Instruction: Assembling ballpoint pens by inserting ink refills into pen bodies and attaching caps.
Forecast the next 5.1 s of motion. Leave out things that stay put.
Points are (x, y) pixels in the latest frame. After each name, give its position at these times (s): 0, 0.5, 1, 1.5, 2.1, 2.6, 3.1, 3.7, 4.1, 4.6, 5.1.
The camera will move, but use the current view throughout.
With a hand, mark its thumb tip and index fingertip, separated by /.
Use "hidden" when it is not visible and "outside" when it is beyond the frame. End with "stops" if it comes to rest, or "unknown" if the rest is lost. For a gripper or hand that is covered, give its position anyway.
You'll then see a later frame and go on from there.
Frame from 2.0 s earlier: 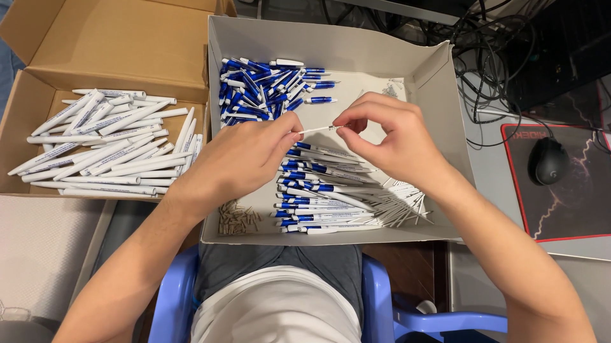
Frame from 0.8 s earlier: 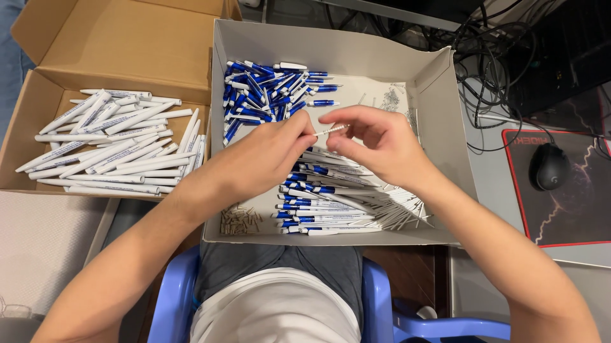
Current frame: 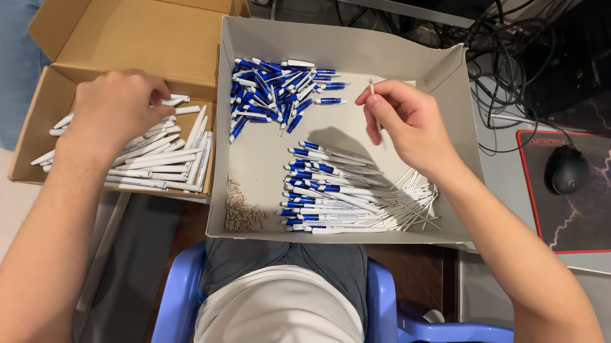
thin white ink refill: (376, 114) (371, 117) (366, 121) (352, 122) hidden hidden hidden hidden hidden hidden hidden
small metal spring: (371, 86) (357, 102) (343, 119) hidden hidden hidden hidden hidden hidden hidden hidden
white pen barrel: hidden (139, 31) (290, 117) (286, 125) (311, 142) (316, 120) (295, 97) (273, 93) (281, 95) (256, 80) (260, 81)
blue pen cap with white clip: (330, 101) (330, 101) (330, 101) (330, 101) (330, 101) (330, 101) (330, 101) (331, 99) (293, 118) (255, 119) (257, 119)
left hand: (161, 106)/(165, 104) outside/(91, 13) (269, 131)/(256, 126) (265, 138)/(254, 133) (294, 150)/(317, 136) (308, 142)/(315, 134) (288, 128)/(294, 111) (270, 118)/(282, 112) (291, 134)/(272, 128) (273, 110)/(253, 114) (276, 111)/(258, 112)
right hand: (370, 98)/(360, 106) (371, 99)/(355, 89) (354, 121)/(352, 124) (352, 123)/(349, 127) (359, 133)/(338, 124) (395, 95)/(380, 83) (355, 107)/(347, 95) (344, 106)/(341, 95) (305, 138)/(301, 114) (264, 199)/(261, 193) (243, 190)/(242, 185)

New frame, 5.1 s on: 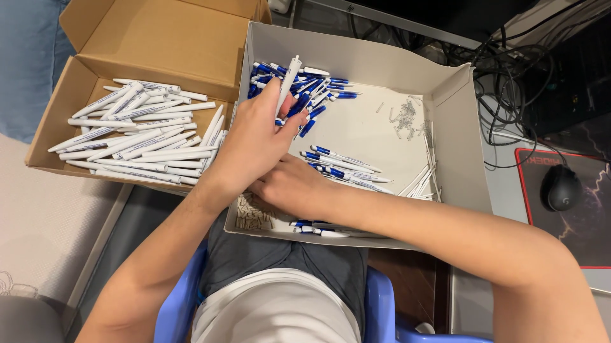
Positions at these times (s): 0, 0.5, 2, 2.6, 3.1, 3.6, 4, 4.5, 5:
white pen barrel: (286, 86) (300, 97) (327, 134) (332, 137) (332, 140) (325, 143) (326, 146) (333, 140) (326, 141)
blue pen cap with white clip: (283, 122) (310, 119) (377, 129) (381, 133) (381, 136) (371, 142) (370, 149) (376, 138) (374, 141)
left hand: (298, 116)/(282, 115) (306, 128)/(291, 123) (336, 144)/(318, 148) (327, 140)/(334, 137) (329, 145)/(332, 143) (326, 145)/(327, 145) (323, 152)/(327, 146) (329, 138)/(337, 143) (328, 143)/(333, 143)
right hand: (255, 190)/(254, 186) (352, 155)/(341, 147) (373, 134)/(379, 125) (372, 138)/(367, 125) (368, 140)/(364, 131) (363, 147)/(357, 126) (366, 142)/(357, 137) (371, 143)/(365, 142) (366, 151)/(360, 123)

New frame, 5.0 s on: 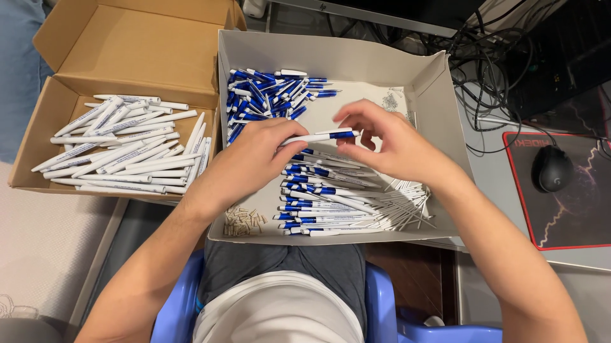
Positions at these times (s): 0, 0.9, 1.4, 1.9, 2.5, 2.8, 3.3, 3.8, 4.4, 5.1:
white pen barrel: (302, 139) (299, 145) (299, 144) (297, 146) (298, 147) (300, 147) (300, 147) (300, 148) (299, 146) (313, 150)
blue pen cap with white clip: (343, 134) (338, 143) (342, 142) (338, 146) (339, 147) (337, 147) (336, 147) (336, 149) (338, 147) (341, 110)
left hand: (303, 141)/(309, 141) (302, 148)/(309, 145) (300, 148)/(308, 145) (301, 150)/(307, 147) (300, 150)/(306, 149) (302, 152)/(305, 152) (301, 151)/(306, 151) (301, 152)/(305, 151) (298, 150)/(303, 148) (322, 152)/(323, 159)
right hand: (342, 146)/(333, 118) (343, 142)/(339, 148) (339, 148)/(336, 141) (339, 158)/(332, 138) (337, 161)/(332, 142) (340, 147)/(336, 153) (338, 146)/(338, 154) (338, 146)/(338, 153) (332, 162)/(329, 139) (333, 126)/(323, 107)

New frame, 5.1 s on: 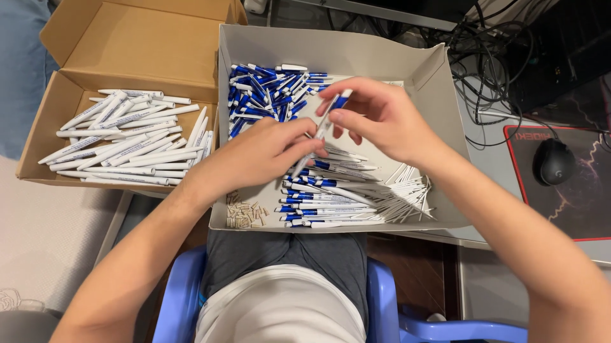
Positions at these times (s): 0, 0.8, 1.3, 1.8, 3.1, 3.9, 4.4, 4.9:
white pen barrel: (313, 143) hidden hidden (368, 135) hidden hidden hidden hidden
blue pen cap with white clip: (340, 101) hidden hidden (338, 114) hidden hidden hidden hidden
white pen barrel: hidden hidden hidden (159, 121) (293, 123) (291, 119) (295, 135) (297, 134)
left hand: (321, 142)/(322, 150) (147, 128)/(148, 127) (155, 127)/(156, 124) (160, 121)/(158, 123) (297, 126)/(308, 118) (294, 122)/(306, 111) (288, 134)/(300, 130) (289, 134)/(301, 130)
right hand: (331, 117)/(321, 98) (315, 157)/(306, 149) (322, 153)/(313, 145) (380, 111)/(377, 115) (340, 177)/(343, 173) (397, 182)/(391, 180) (395, 185)/(394, 183) (402, 163)/(400, 159)

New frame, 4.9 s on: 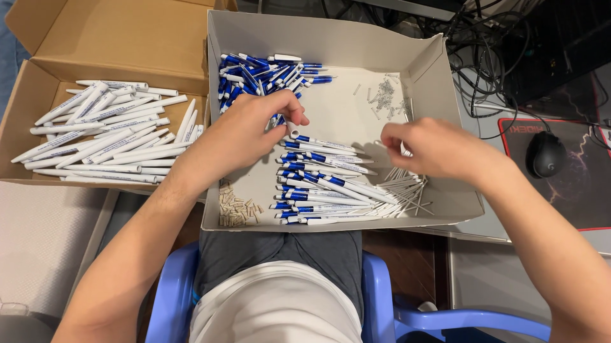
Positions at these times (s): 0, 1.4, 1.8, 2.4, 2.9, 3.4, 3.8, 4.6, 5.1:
white pen barrel: (291, 131) (290, 116) (291, 117) (312, 150) (305, 146) (295, 138) (295, 139) (303, 148) (308, 165)
thin white ink refill: (382, 144) (374, 103) (375, 95) (350, 140) (384, 121) (372, 132) (368, 138) (350, 152) (337, 166)
left hand: (283, 131)/(296, 126) (285, 119)/(300, 120) (298, 133)/(306, 122) (316, 165)/(322, 164) (310, 156)/(318, 152) (306, 146)/(319, 138) (304, 146)/(317, 138) (308, 154)/(320, 153) (308, 160)/(316, 170)
right hand: (398, 159)/(396, 155) (382, 116)/(383, 117) (359, 120)/(353, 116) (330, 164)/(331, 162) (375, 110)/(354, 122) (373, 140)/(363, 132) (368, 143)/(357, 138) (349, 155)/(339, 150) (342, 161)/(341, 173)

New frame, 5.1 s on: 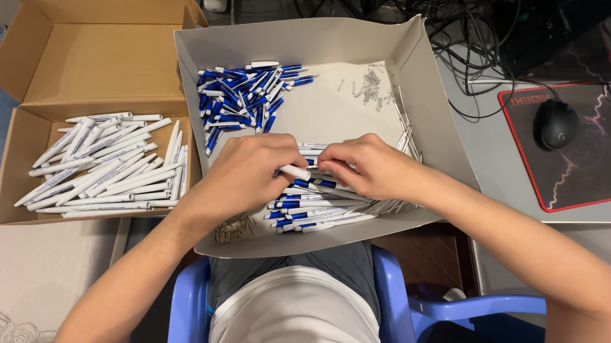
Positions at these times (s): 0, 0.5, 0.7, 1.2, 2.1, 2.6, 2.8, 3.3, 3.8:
white pen barrel: (292, 171) (293, 155) (282, 140) (290, 145) (293, 149) (299, 159) (299, 157) (283, 121) (248, 104)
thin white ink refill: (323, 168) (320, 156) (332, 134) (331, 134) (324, 140) hidden hidden hidden hidden
left hand: (291, 166)/(300, 175) (306, 171)/(309, 146) (290, 147)/(296, 121) (289, 149)/(299, 149) (288, 152)/(299, 151) (296, 166)/(302, 166) (302, 161)/(306, 162) (287, 134)/(300, 103) (259, 112)/(259, 91)
right hand: (326, 162)/(327, 175) (329, 154)/(333, 167) (344, 134)/(340, 139) (343, 128)/(337, 134) (336, 136)/(330, 137) (336, 147)/(314, 142) (342, 139)/(322, 120) (346, 132)/(329, 129) (300, 123)/(288, 120)

